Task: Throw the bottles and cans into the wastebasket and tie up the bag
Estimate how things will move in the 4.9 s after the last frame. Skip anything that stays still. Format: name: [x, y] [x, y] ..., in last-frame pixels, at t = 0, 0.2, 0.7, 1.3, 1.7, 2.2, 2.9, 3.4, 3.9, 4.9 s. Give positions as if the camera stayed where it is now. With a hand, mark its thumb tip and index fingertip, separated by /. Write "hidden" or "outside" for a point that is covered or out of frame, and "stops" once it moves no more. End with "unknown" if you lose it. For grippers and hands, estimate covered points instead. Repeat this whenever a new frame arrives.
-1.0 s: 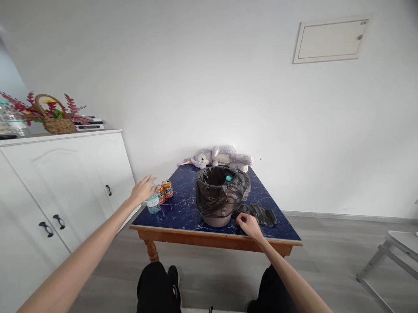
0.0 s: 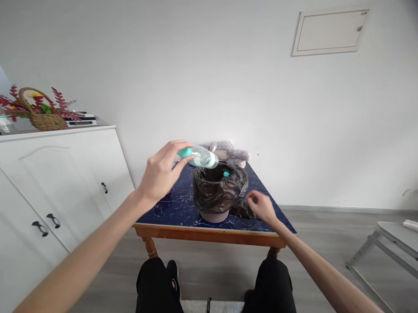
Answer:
clear plastic bottle with teal cap: [199, 156] [211, 165] [216, 166] [220, 171] [223, 176] [222, 178] [223, 180] [224, 180] [226, 180] [225, 176]
left hand: [193, 158]/[194, 147] [211, 163]/[214, 153] [216, 166]/[212, 149] [187, 217]/[179, 209] stops
right hand: [248, 198]/[247, 201] [253, 179]/[250, 178] [211, 168]/[214, 160] [214, 171]/[221, 159] [224, 171]/[223, 167] [215, 180]/[217, 184] [216, 180]/[221, 186] [219, 179]/[220, 186] [222, 177]/[220, 186] [214, 179]/[219, 183]

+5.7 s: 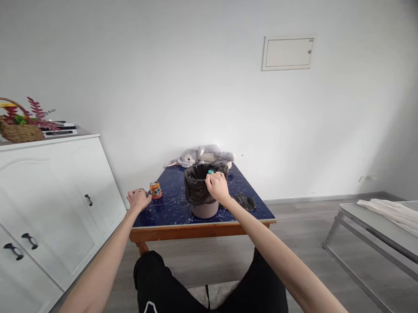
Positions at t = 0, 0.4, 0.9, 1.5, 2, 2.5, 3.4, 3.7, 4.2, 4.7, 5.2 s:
orange drink can: [139, 194] [152, 158] [196, 167] hidden hidden hidden hidden hidden hidden hidden hidden
orange drink can: [155, 190] [155, 190] [155, 190] [155, 190] [154, 189] [155, 189] [160, 203] [163, 197] [188, 163] [198, 176] [197, 179]
left hand: [151, 195]/[147, 193] [160, 168]/[159, 161] [200, 172]/[202, 172] [179, 174]/[177, 169] [161, 196]/[158, 191] [162, 193]/[159, 188] [168, 201]/[165, 197] [168, 197]/[163, 192] [190, 169]/[184, 158] [202, 170]/[197, 155] [176, 202]/[166, 200]

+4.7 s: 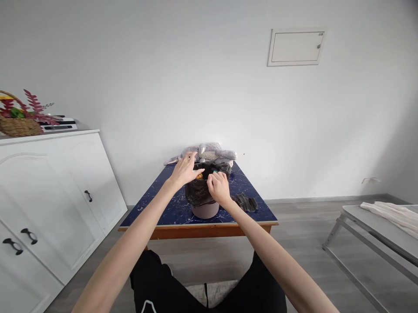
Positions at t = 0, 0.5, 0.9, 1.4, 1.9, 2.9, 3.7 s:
black trash bag: [202, 190] [202, 190] [202, 190] [202, 190] [202, 186] [205, 176] [203, 172]
left hand: [203, 169]/[198, 154] [175, 201]/[166, 199] [181, 216]/[170, 209] [184, 219]/[172, 210] [185, 219]/[172, 211] [180, 171]/[181, 172] [173, 161]/[172, 164]
right hand: [209, 177]/[208, 184] [209, 176]/[208, 184] [202, 182]/[208, 183] [200, 185]/[206, 182] [220, 169]/[222, 167] [229, 165]/[230, 172] [233, 166]/[234, 175]

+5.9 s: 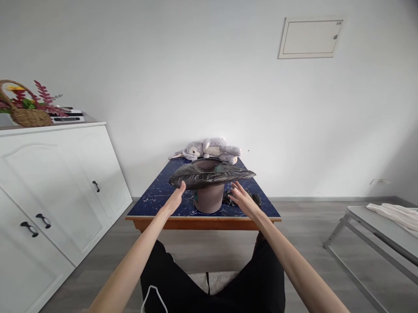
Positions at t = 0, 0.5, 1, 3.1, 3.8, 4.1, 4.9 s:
black trash bag: [210, 176] [210, 164] [208, 166] [211, 169] [211, 169] [209, 173] [208, 171]
right hand: [235, 188]/[234, 181] [240, 151]/[231, 154] [215, 155]/[214, 157] [203, 159]/[202, 160] [206, 155]/[206, 164] [217, 173]/[207, 173] [221, 169]/[213, 167]

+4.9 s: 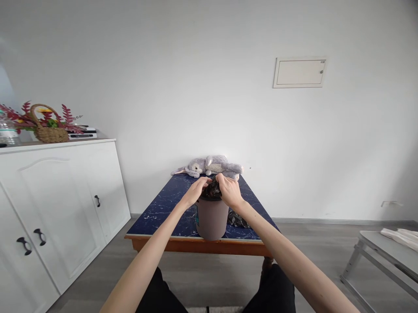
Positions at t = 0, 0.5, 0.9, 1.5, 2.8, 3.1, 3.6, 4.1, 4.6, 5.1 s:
black trash bag: [212, 189] [212, 188] [212, 190] [212, 190] [210, 191] [213, 191] [213, 191] [211, 190] [208, 193] [214, 169]
left hand: [208, 177]/[212, 183] [209, 175]/[210, 186] [212, 178]/[209, 189] [217, 177]/[220, 182] [198, 177]/[196, 177] [194, 177]/[192, 176] [193, 175]/[191, 176] [180, 185]/[187, 187] [181, 221]/[178, 219] [182, 223]/[179, 218]
right hand: [224, 187]/[217, 184] [226, 188]/[218, 185] [224, 185]/[217, 184] [223, 186]/[218, 186] [222, 195]/[213, 192] [229, 196]/[220, 196] [237, 189]/[229, 192] [216, 190]/[216, 186] [209, 190]/[210, 186] [228, 145]/[226, 144]

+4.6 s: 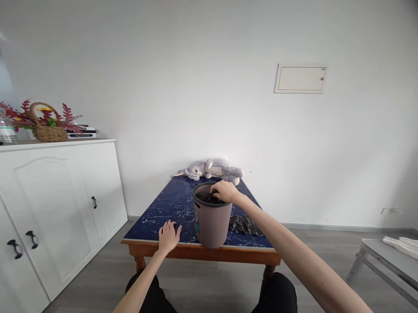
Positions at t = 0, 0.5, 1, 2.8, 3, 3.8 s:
black trash bag: [210, 197] [217, 173] [267, 171] [247, 200] [247, 201] [249, 204]
right hand: [211, 194]/[212, 190] [231, 149]/[229, 147] [294, 157]/[292, 157] [255, 192]/[259, 191] unknown

